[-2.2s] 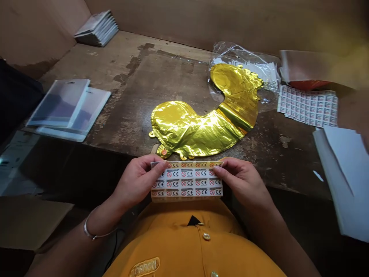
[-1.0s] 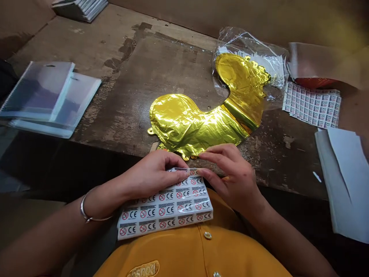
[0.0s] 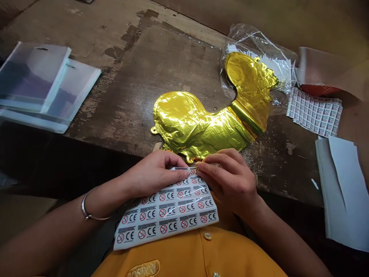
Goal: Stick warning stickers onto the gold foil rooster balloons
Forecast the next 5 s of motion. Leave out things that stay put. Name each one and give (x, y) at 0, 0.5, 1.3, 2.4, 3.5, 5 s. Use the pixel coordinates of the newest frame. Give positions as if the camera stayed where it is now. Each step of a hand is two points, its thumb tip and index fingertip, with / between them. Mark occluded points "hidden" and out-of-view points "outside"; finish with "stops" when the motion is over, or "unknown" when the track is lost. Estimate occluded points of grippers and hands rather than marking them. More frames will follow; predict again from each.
sheet of CE warning stickers: (166, 211) (166, 205) (128, 157) (127, 159) (112, 164) (171, 172)
gold foil rooster balloon: (209, 129) (209, 129) (209, 129) (209, 129) (209, 129) (246, 88)
small warning sticker: hidden (193, 171) (181, 139) (172, 145) hidden hidden
left hand: (193, 175)/(188, 179) (189, 172)/(187, 178) (169, 169)/(170, 172) (169, 169)/(170, 171) (157, 169)/(159, 171) (171, 161)/(172, 167)
right hand: (203, 172)/(198, 167) (202, 177)/(196, 177) (186, 136)/(186, 139) (178, 141)/(178, 145) (177, 148)/(174, 148) (274, 82)/(275, 85)

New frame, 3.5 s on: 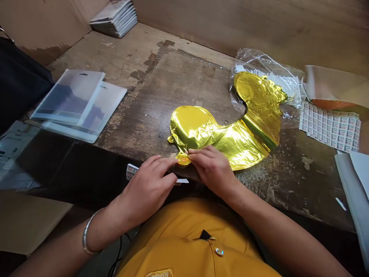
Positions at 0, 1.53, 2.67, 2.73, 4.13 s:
sheet of CE warning stickers: (134, 172) (186, 182) (186, 182) (186, 182) (183, 203)
gold foil rooster balloon: (225, 140) (257, 102) (253, 98) (253, 98) (259, 100)
left hand: (173, 179)/(174, 181) (186, 172)/(187, 178) (184, 172)/(185, 178) (184, 172)/(185, 178) (191, 186)/(186, 186)
right hand: (191, 159)/(188, 158) (283, 97)/(284, 100) unknown

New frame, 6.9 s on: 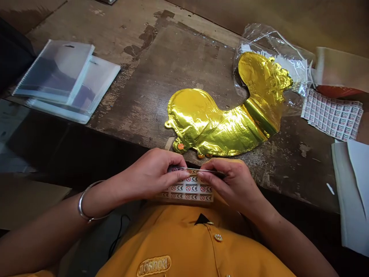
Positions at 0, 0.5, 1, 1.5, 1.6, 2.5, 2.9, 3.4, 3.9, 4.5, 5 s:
sheet of CE warning stickers: (184, 189) (174, 197) (171, 200) (168, 200) (168, 199) (186, 167) (184, 166) (185, 166) (185, 166) (185, 166) (179, 164)
small warning sticker: hidden hidden hidden hidden (189, 169) (204, 131) (189, 137) (188, 136) (186, 138) (187, 138) hidden
left hand: (189, 173)/(185, 179) (189, 175)/(185, 181) (193, 173)/(184, 179) (191, 175)/(182, 179) (192, 174)/(181, 179) (174, 162)/(174, 167) (175, 164)/(175, 168) (176, 163)/(176, 167) (177, 163)/(177, 166) (177, 162)/(178, 166) (168, 162)/(169, 166)
right hand: (200, 172)/(202, 178) (199, 171)/(195, 167) (200, 179)/(193, 175) (200, 176)/(190, 172) (200, 176)/(191, 172) (208, 135)/(208, 137) (193, 134)/(194, 139) (192, 134)/(193, 140) (191, 136)/(191, 140) (201, 129)/(200, 125) (188, 149)/(181, 143)

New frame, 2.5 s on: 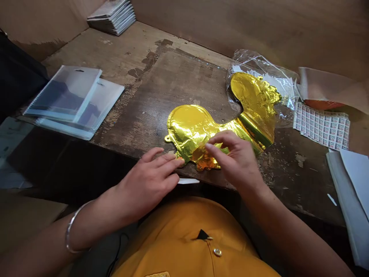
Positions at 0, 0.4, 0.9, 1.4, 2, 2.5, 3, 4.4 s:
sheet of CE warning stickers: (186, 181) (184, 180) (185, 180) (185, 180) (185, 179) (179, 178) (179, 177) (192, 177)
gold foil rooster balloon: (219, 132) (219, 132) (219, 132) (219, 132) (219, 132) (219, 132) (219, 132) (261, 98)
small warning sticker: (202, 146) (188, 151) (187, 150) (185, 152) (186, 152) hidden hidden hidden
left hand: (174, 177)/(174, 181) (175, 178)/(175, 182) (176, 177)/(176, 180) (177, 177)/(177, 180) (177, 176)/(178, 180) (168, 177)/(169, 180) (169, 175)/(169, 179) (183, 169)/(182, 174)
right hand: (206, 149)/(206, 152) (192, 148)/(193, 153) (191, 148)/(192, 153) (190, 149)/(191, 154) (199, 143)/(198, 139) (187, 162)/(181, 156) (187, 159)/(181, 154) (288, 91)/(286, 99)

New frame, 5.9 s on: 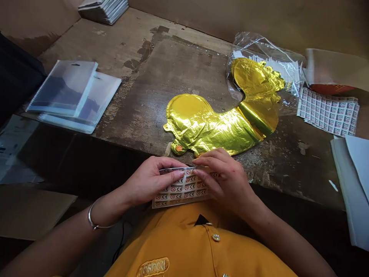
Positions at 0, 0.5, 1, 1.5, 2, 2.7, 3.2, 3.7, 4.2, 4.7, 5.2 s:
sheet of CE warning stickers: (182, 189) (178, 189) (187, 167) (184, 168) (184, 169) (183, 170) (182, 169) (188, 167) (188, 172) (190, 172) (194, 169)
gold foil rooster balloon: (217, 129) (217, 129) (217, 129) (217, 129) (217, 129) (217, 129) (217, 129) (218, 124) (211, 123) (229, 100) (259, 87)
small warning sticker: hidden hidden (195, 136) (186, 141) (184, 141) (184, 141) hidden hidden hidden hidden hidden
left hand: (185, 174)/(189, 171) (186, 172)/(187, 169) (174, 165)/(179, 166) (174, 165)/(178, 167) (174, 165)/(178, 166) (174, 165)/(177, 168) (170, 166)/(176, 166) (175, 159)/(179, 159) (184, 161)/(183, 164) (181, 160)/(182, 165) (180, 161)/(183, 165)
right hand: (197, 169)/(194, 164) (198, 176)/(192, 170) (201, 134)/(202, 138) (191, 138)/(192, 142) (188, 139)/(190, 144) (193, 133)/(198, 131) (187, 150)/(181, 145) (193, 130)/(200, 144) (203, 124)/(204, 123) (251, 101)/(251, 101) (273, 91)/(268, 90)

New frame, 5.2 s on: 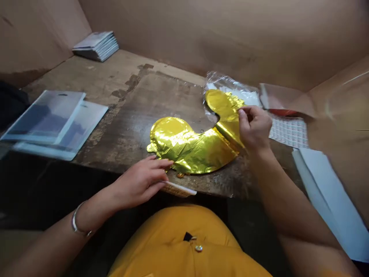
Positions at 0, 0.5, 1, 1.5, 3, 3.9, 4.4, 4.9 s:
sheet of CE warning stickers: (176, 190) (177, 200) (166, 199) (162, 200) (167, 190) stops
small warning sticker: hidden hidden hidden (170, 183) (167, 161) (168, 159) hidden hidden
left hand: (162, 183)/(165, 187) (168, 186)/(165, 185) (168, 184)/(169, 186) (166, 182)/(168, 188) (160, 183)/(163, 183) (160, 182)/(163, 181) (153, 183)/(158, 183) (153, 181)/(157, 182)
right hand: (236, 118)/(233, 117) (188, 181)/(191, 187) (173, 182)/(171, 180) (175, 188)/(170, 182) (170, 159)/(172, 163) (180, 151)/(182, 149) (168, 167)/(164, 166) (168, 167)/(161, 162)

